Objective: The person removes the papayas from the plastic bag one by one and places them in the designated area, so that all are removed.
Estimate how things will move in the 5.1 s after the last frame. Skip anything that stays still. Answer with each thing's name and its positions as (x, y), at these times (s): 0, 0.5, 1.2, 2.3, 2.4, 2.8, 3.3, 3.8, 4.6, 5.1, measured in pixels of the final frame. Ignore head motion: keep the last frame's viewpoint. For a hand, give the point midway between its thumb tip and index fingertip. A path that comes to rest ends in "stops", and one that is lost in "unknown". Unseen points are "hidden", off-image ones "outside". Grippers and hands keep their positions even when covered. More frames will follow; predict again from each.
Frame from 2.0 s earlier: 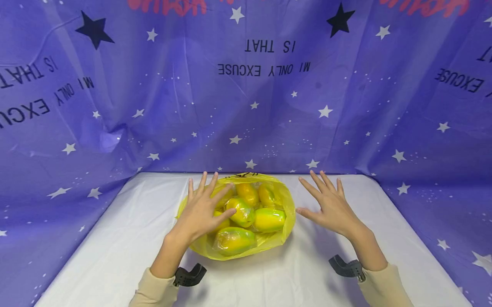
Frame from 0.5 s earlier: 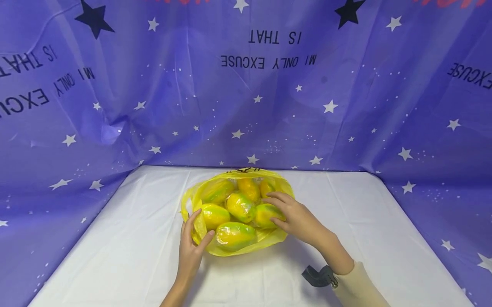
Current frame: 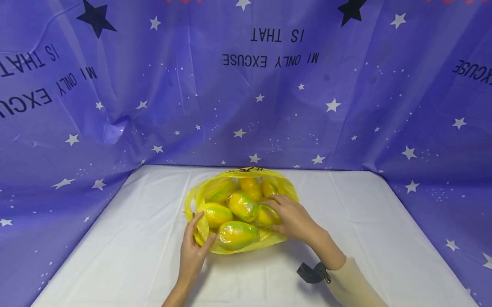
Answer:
plastic-wrapped yellow-green papaya: (271, 216) (270, 215) (270, 208) (271, 200) (272, 199) (281, 197) (298, 191) (312, 186) (321, 186) (318, 192)
right hand: (264, 216) (266, 217) (269, 210) (269, 203) (270, 202) (279, 198) (298, 191) (313, 186) (325, 185) (321, 189)

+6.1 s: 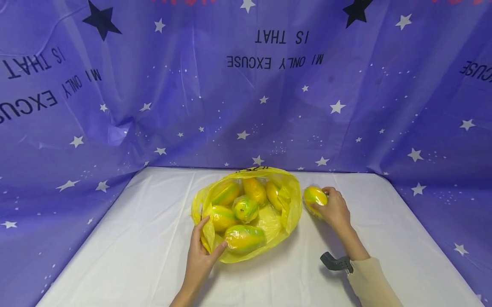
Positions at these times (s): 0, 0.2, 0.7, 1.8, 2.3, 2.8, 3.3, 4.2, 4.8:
right hand: (319, 198) (318, 198) (318, 197) (318, 190) (305, 188) (276, 199) (255, 208) (247, 210) (246, 210)

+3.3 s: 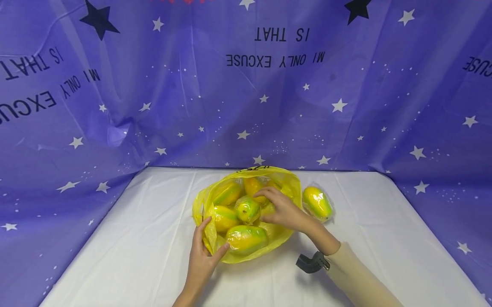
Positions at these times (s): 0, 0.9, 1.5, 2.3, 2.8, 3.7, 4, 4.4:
plastic-wrapped yellow-green papaya: (248, 209) (248, 207) (247, 207) (253, 207) (258, 204) (275, 199) (281, 195) (290, 192)
right hand: (256, 208) (248, 210) (248, 210) (252, 209) (257, 205) (274, 198) (281, 195) (290, 192)

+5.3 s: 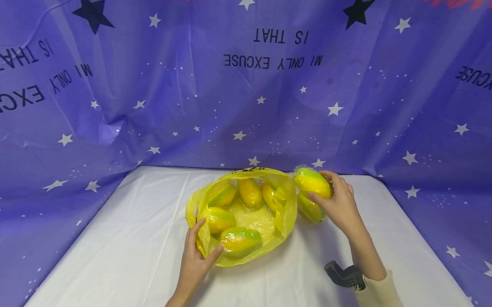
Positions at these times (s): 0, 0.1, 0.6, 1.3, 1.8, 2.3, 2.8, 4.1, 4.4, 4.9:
plastic-wrapped yellow-green papaya: (314, 183) (316, 184) (325, 190) (334, 192) (335, 196) (334, 199) (335, 200) stops
right hand: (316, 184) (318, 184) (329, 189) (338, 191) (338, 194) (339, 196) (339, 197) (333, 197) (326, 193) (296, 197)

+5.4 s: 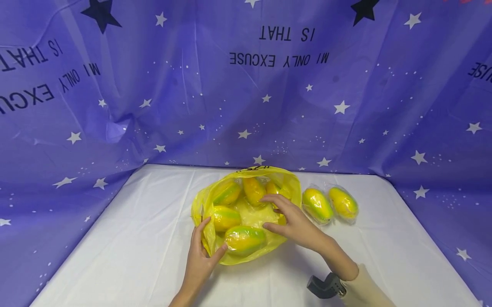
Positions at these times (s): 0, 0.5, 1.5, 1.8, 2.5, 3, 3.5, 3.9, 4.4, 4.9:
plastic-wrapped yellow-green papaya: (245, 240) (245, 240) (243, 239) (243, 238) (246, 236) (249, 228) (255, 219) (264, 212) (277, 205) (292, 199)
right hand: (260, 213) (247, 231) (243, 238) (242, 238) (244, 235) (248, 228) (255, 219) (266, 212) (278, 205) (294, 199)

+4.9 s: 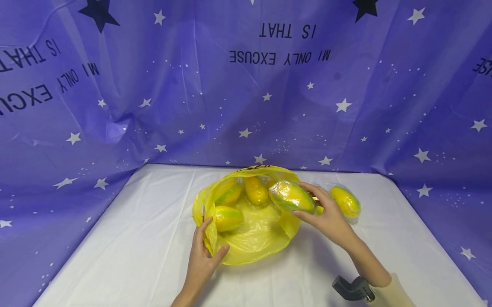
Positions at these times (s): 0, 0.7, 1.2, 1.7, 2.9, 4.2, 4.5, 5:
plastic-wrapped yellow-green papaya: (293, 199) (326, 192) (342, 195) (363, 194) (373, 199) (372, 206) stops
right hand: (295, 198) (326, 191) (344, 194) (366, 192) (378, 198) (377, 206) (379, 206) (379, 201)

